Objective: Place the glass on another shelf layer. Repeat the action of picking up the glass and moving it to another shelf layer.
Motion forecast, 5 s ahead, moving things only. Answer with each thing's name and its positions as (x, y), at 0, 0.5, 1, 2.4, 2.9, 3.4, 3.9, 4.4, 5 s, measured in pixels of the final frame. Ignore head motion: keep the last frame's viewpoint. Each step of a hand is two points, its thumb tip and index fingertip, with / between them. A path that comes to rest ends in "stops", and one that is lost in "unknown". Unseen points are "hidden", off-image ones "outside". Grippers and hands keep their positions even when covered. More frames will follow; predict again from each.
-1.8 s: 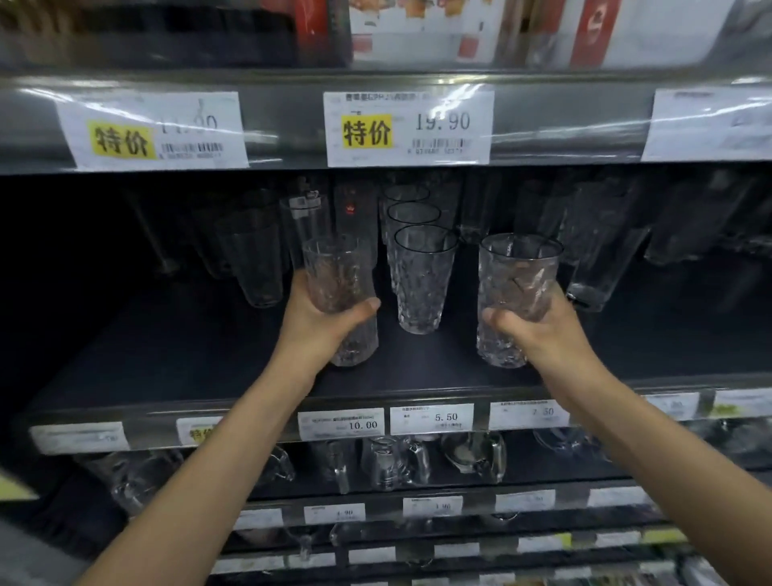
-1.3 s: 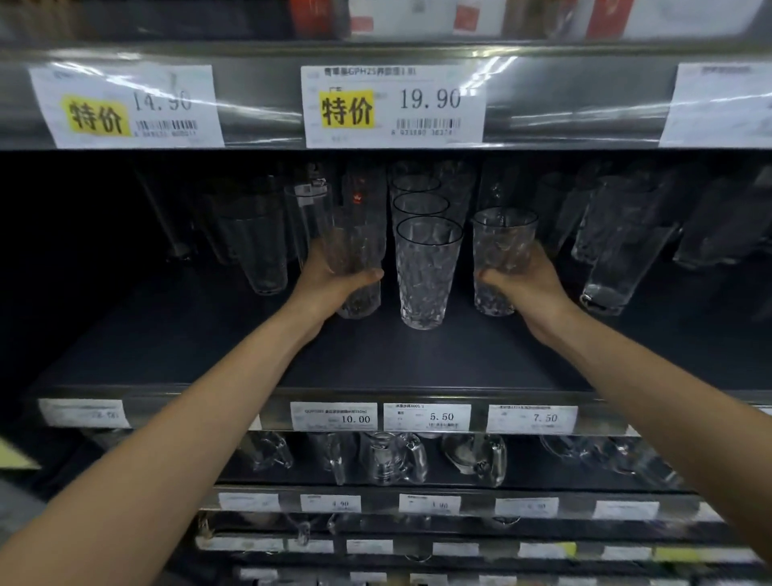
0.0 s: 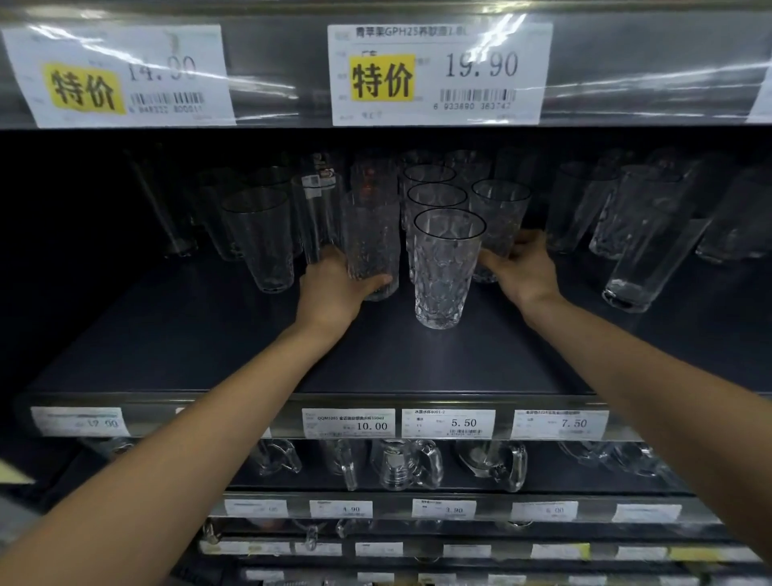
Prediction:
bark-textured clear glass: (373, 245) (375, 239) (374, 240) (376, 237) (378, 238) (392, 230) stops
black-rimmed dimpled glass: (497, 230) (489, 216) (483, 213) (481, 207) (482, 206) (495, 210) stops
left hand: (388, 275)/(347, 269) (384, 268)/(352, 269) (380, 267)/(351, 275) (383, 267)/(349, 292) (385, 264)/(352, 291) (389, 287)/(383, 306) (560, 317)/(577, 328) outside outside
right hand: (473, 247)/(508, 238) (475, 240)/(495, 234) (472, 235)/(489, 230) (476, 229)/(491, 221) (478, 234)/(490, 227) (503, 274)/(503, 269) (727, 334)/(713, 327) outside outside

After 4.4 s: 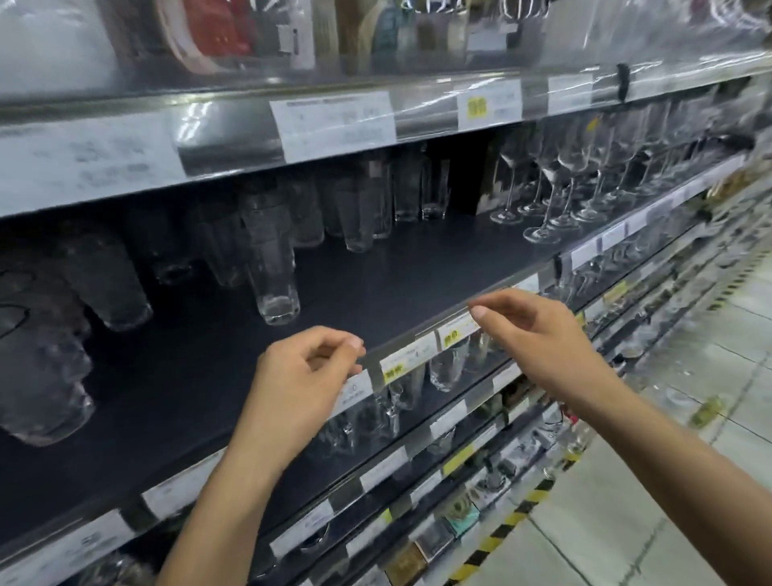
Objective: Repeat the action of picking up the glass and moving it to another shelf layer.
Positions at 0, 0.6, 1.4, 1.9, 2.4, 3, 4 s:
gold-rimmed hammered glass: (355, 215) (355, 215) (350, 211) (351, 215) (389, 238) (300, 344) outside
octagonal clear glass: (435, 190) (435, 190) (435, 188) (441, 193) (470, 208) (389, 282) (93, 415)
left hand: (352, 343)/(366, 349) (425, 245)/(392, 241) (378, 218)/(341, 217) (377, 221)/(339, 222) (411, 256)/(389, 250) (352, 338)/(283, 326) outside
right hand: (474, 308)/(465, 306) (498, 219)/(496, 217) (429, 200)/(444, 188) (429, 198)/(440, 189) (453, 220)/(460, 202) (370, 325)/(364, 278) (46, 464)/(62, 402)

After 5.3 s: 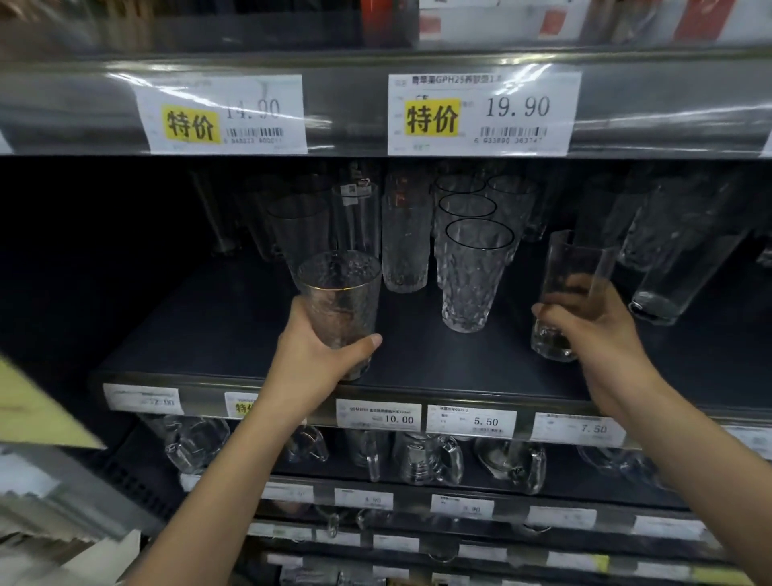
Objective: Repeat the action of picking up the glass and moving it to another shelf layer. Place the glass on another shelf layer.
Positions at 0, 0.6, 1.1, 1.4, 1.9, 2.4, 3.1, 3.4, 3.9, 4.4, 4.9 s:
gold-rimmed hammered glass: (341, 312) (303, 302) (250, 271) (247, 262) (245, 254) (246, 247) stops
octagonal clear glass: (571, 296) (559, 275) (557, 251) (557, 241) (553, 231) (550, 225) (547, 221) stops
left hand: (379, 339)/(337, 299) (338, 336)/(303, 286) (280, 299)/(257, 271) (278, 285)/(245, 258) (276, 272)/(239, 247) (278, 271)/(247, 250) (282, 264)/(249, 244) (282, 262)/(248, 243) (280, 263)/(253, 246) (281, 263)/(252, 246) (270, 294)/(256, 264)
right hand: (535, 303)/(560, 279) (527, 290)/(550, 269) (524, 262)/(562, 246) (526, 251)/(572, 243) (530, 244)/(564, 238) (532, 239)/(563, 233) (529, 231)/(568, 226) (524, 237)/(567, 227) (524, 236)/(547, 234) (523, 239)/(550, 236) (525, 261)/(549, 247)

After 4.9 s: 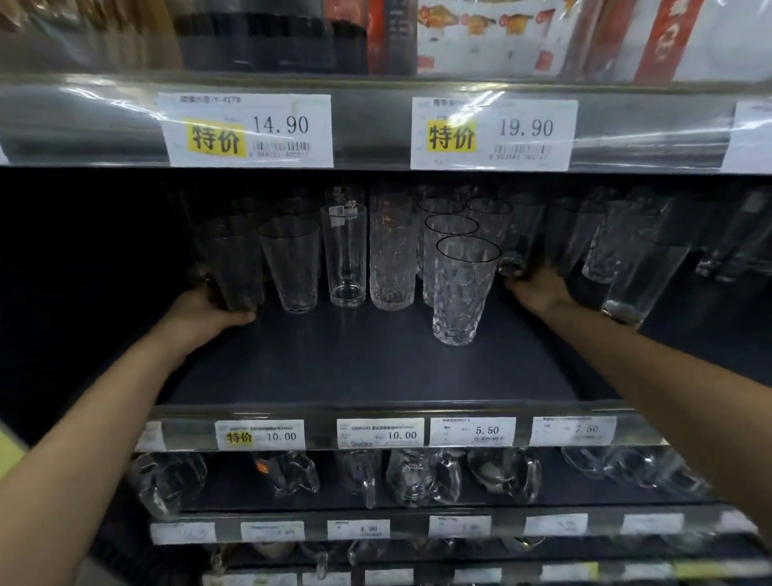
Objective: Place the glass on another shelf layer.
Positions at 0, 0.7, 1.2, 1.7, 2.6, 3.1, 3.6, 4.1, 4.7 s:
octagonal clear glass: (643, 282) (643, 282) (643, 282) (626, 282) (637, 283) (638, 330) (454, 384) (300, 376) (211, 338)
tall clear glass with sticker: hidden (741, 232) (741, 232) (741, 232) (753, 251) outside (668, 383) (458, 353) (358, 312)
left hand: (257, 316)/(240, 286) (490, 329)/(497, 333) (703, 297)/(649, 264) (674, 278)/(618, 256) (675, 300)/(645, 278) (690, 346)/(644, 316) (521, 417)/(467, 378) (359, 398)/(314, 366) (258, 360)/(221, 332)
right hand: (503, 275)/(522, 262) (651, 335)/(647, 321) outside outside (724, 270)/(734, 264) (751, 346)/(768, 305) (613, 427)/(620, 358) (401, 393)/(432, 337) (319, 323)/(360, 294)

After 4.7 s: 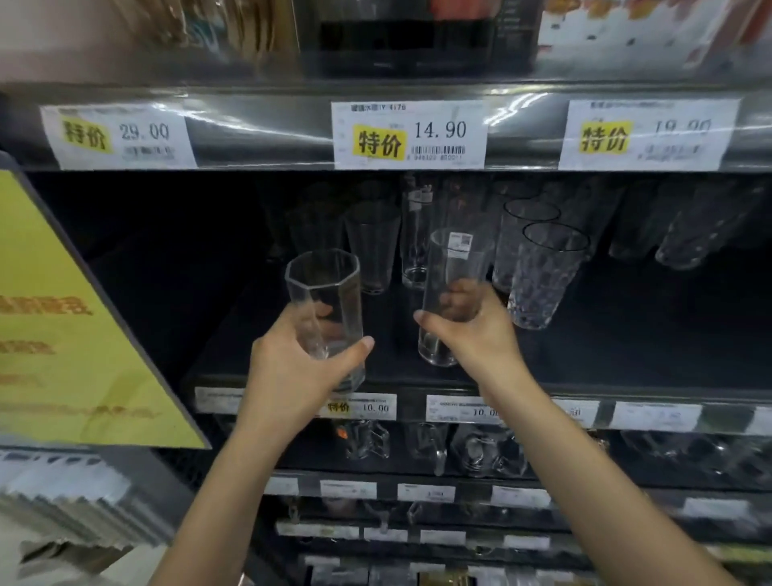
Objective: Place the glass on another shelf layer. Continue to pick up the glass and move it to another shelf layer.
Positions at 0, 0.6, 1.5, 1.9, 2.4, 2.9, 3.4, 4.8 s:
octagonal clear glass: (328, 319) (326, 306) (336, 311) (338, 311) (342, 312) (372, 312) (652, 318) (609, 237)
tall clear glass with sticker: (451, 297) (427, 275) (425, 267) stops
left hand: (371, 340)/(338, 314) (362, 328)/(334, 299) (369, 331)/(344, 305) (369, 331)/(346, 303) (373, 334)/(348, 302) (409, 338)/(379, 303) (707, 342)/(664, 314) (640, 255)/(590, 244)
right hand: (415, 307)/(449, 280) (402, 286)/(434, 268) (393, 278)/(429, 258) (393, 279)/(429, 259) (393, 282)/(430, 261) (448, 307)/(462, 287) (720, 332)/(719, 337) (751, 339)/(728, 307)

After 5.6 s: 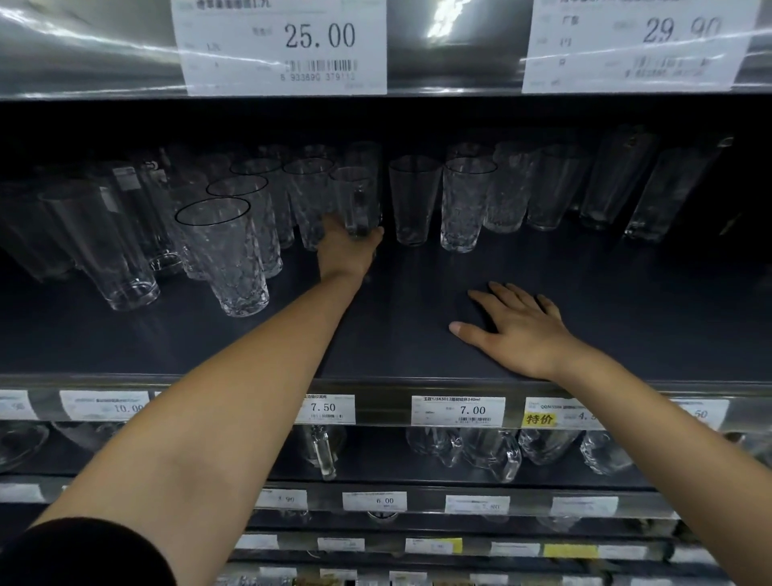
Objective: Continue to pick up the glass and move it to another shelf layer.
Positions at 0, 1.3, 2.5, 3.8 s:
tapered hammered glass: (414, 201) (414, 201) (425, 201) (283, 308)
diamond-patterned clear glass: (466, 204) (466, 204) (489, 207) (433, 326)
left hand: (383, 226)/(345, 219) (430, 241)/(404, 235) (449, 221)/(414, 210) (338, 327)/(300, 292)
right hand: (452, 322)/(467, 289) (479, 255)/(509, 243) (455, 222)/(488, 201) (380, 341)/(405, 287)

